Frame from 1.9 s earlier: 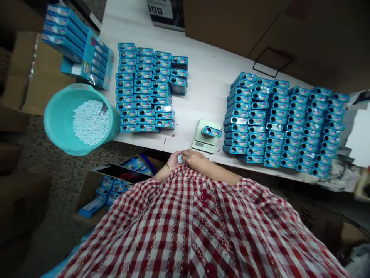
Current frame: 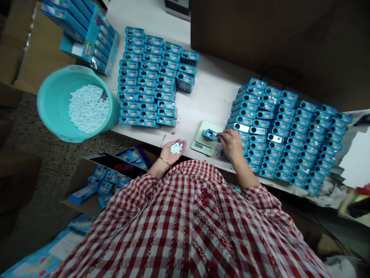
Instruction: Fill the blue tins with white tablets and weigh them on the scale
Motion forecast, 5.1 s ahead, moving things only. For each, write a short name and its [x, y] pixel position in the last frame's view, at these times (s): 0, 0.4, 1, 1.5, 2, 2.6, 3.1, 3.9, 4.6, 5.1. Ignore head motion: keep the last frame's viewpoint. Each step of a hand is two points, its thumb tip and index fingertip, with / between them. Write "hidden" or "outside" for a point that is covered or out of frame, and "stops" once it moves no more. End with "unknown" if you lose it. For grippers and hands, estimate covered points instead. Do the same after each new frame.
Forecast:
blue tin: [211, 135] [211, 135] [211, 135] [211, 135] [211, 135] [211, 135] [211, 135] [196, 105] [183, 86] [183, 86]
handful of white tablets: [176, 148] [181, 147] [187, 145] [184, 142] [180, 141] [183, 143] [182, 146] [169, 144] [184, 140] [179, 143]
left hand: [176, 142]/[179, 140] [182, 141]/[184, 140] [190, 137]/[190, 139] [187, 135]/[187, 137] [184, 134]/[185, 136] [183, 139]/[185, 137] [181, 139]/[185, 139] [167, 138]/[170, 135] [183, 134]/[187, 132] [179, 137]/[183, 135]
right hand: [219, 136]/[216, 134] [215, 135]/[213, 135] [226, 135]/[221, 132] [232, 133]/[228, 130] [235, 136]/[231, 133] [234, 146]/[237, 138] [226, 146]/[232, 136] [200, 110]/[198, 101] [237, 163]/[234, 156] [236, 163]/[231, 160]

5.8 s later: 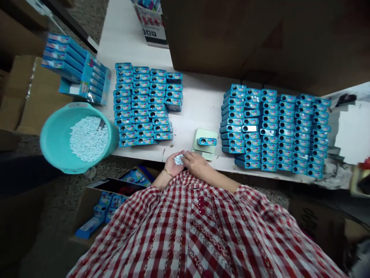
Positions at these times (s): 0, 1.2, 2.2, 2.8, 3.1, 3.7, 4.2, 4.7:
blue tin: [206, 141] [206, 141] [207, 142] [197, 143] [200, 144] [209, 141] stops
handful of white tablets: [179, 160] [179, 166] hidden hidden hidden [182, 147] [176, 152] [177, 153]
left hand: [179, 153]/[183, 150] [184, 160]/[186, 159] unknown
right hand: [188, 163]/[184, 159] [184, 169]/[183, 170] [208, 144]/[210, 137] [198, 152]/[188, 147] [200, 155]/[190, 151] [211, 144]/[214, 139] [227, 144]/[233, 133] [233, 142]/[231, 138]

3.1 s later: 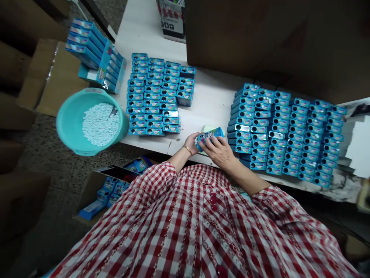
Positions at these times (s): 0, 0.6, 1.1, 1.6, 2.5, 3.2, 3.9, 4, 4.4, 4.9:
blue tin: [209, 138] [217, 138] stops
handful of white tablets: hidden [189, 141] [183, 145] [183, 146] [199, 149] [182, 146] [192, 154] [192, 153] [185, 149] [179, 147]
left hand: [200, 133]/[205, 134] [191, 135]/[194, 135] [184, 140]/[188, 137] [185, 141]/[189, 138] [201, 143]/[207, 142] [184, 142]/[188, 137] [197, 151]/[203, 141] [196, 150]/[203, 141] [189, 147]/[193, 137] [182, 144]/[184, 137]
right hand: [208, 150]/[198, 144] [218, 141]/[221, 136] [235, 142]/[242, 132] [242, 140]/[240, 136] [211, 146]/[208, 145] [232, 140]/[230, 137] [201, 152]/[196, 150] [207, 148]/[203, 147] [227, 138]/[223, 136] [225, 144]/[227, 135]

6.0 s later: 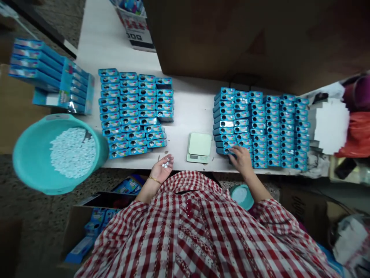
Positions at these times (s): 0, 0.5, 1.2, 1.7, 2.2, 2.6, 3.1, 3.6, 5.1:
blue tin: [225, 151] [208, 154] [203, 146] stops
handful of white tablets: [165, 164] [172, 163] [169, 163] [170, 164] [184, 164] [190, 157] [185, 156] hidden hidden
left hand: [168, 160]/[169, 155] [174, 159]/[176, 155] [169, 158]/[173, 154] [169, 158]/[173, 154] [182, 154]/[190, 152] [189, 148]/[195, 145] [182, 150]/[189, 148] [171, 164]/[181, 163] unknown
right hand: [228, 152]/[226, 147] [214, 157]/[209, 154] [217, 155]/[218, 146] [207, 151]/[211, 140] [186, 167]/[181, 162] [194, 156]/[190, 154] [201, 154]/[195, 151] [180, 178]/[177, 180] [228, 153]/[225, 150]

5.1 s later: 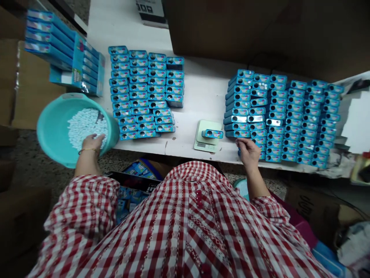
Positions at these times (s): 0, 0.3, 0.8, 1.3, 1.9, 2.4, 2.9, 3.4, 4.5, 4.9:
blue tin: [212, 134] [212, 134] [213, 134] [188, 113] [176, 106] stops
blue tin: [239, 134] [239, 134] [239, 134] [239, 134] [236, 134] [209, 136] [211, 134] [211, 134] [202, 135] [209, 131]
handful of white tablets: hidden hidden [90, 138] [92, 143] [168, 151] [175, 155] [190, 169] [196, 169] [192, 146] [191, 138]
right hand: [240, 142]/[237, 139] [240, 147]/[237, 145] [217, 140]/[220, 126] [193, 118]/[191, 110] [240, 140]/[238, 136] [215, 140]/[212, 138] [195, 169]/[193, 168] [201, 173]/[199, 173] [202, 146]/[191, 143] [213, 134]/[211, 127]

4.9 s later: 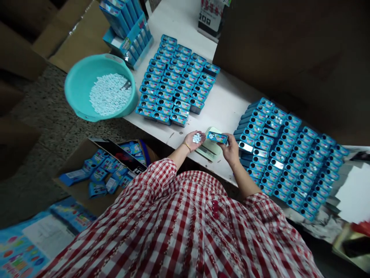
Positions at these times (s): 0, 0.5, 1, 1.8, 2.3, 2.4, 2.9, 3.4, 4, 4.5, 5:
blue tin: [217, 137] [218, 141] [218, 141] [218, 141] [218, 141] [218, 141] [218, 141] [218, 141] [218, 141] [216, 138] [203, 118]
handful of white tablets: [197, 137] [191, 156] [187, 163] [192, 157] [192, 160] [192, 162] [193, 163] [198, 151] [180, 154] [175, 152] [172, 151]
left hand: [197, 131]/[199, 132] [192, 149]/[196, 149] [191, 158]/[196, 157] [193, 151]/[196, 151] [194, 155]/[198, 154] [195, 157]/[199, 156] [195, 158]/[200, 157] [199, 146]/[204, 145] [180, 149]/[184, 147] [175, 147]/[177, 144] [172, 146]/[174, 144]
right hand: [219, 141]/[220, 135] [203, 160]/[200, 152] [192, 168]/[190, 167] [216, 143]/[212, 142] [204, 160]/[200, 156] [198, 166]/[195, 162] [200, 165]/[197, 163] [214, 147]/[212, 144] [227, 152]/[234, 142] [219, 144]/[220, 137] [207, 124]/[207, 118]

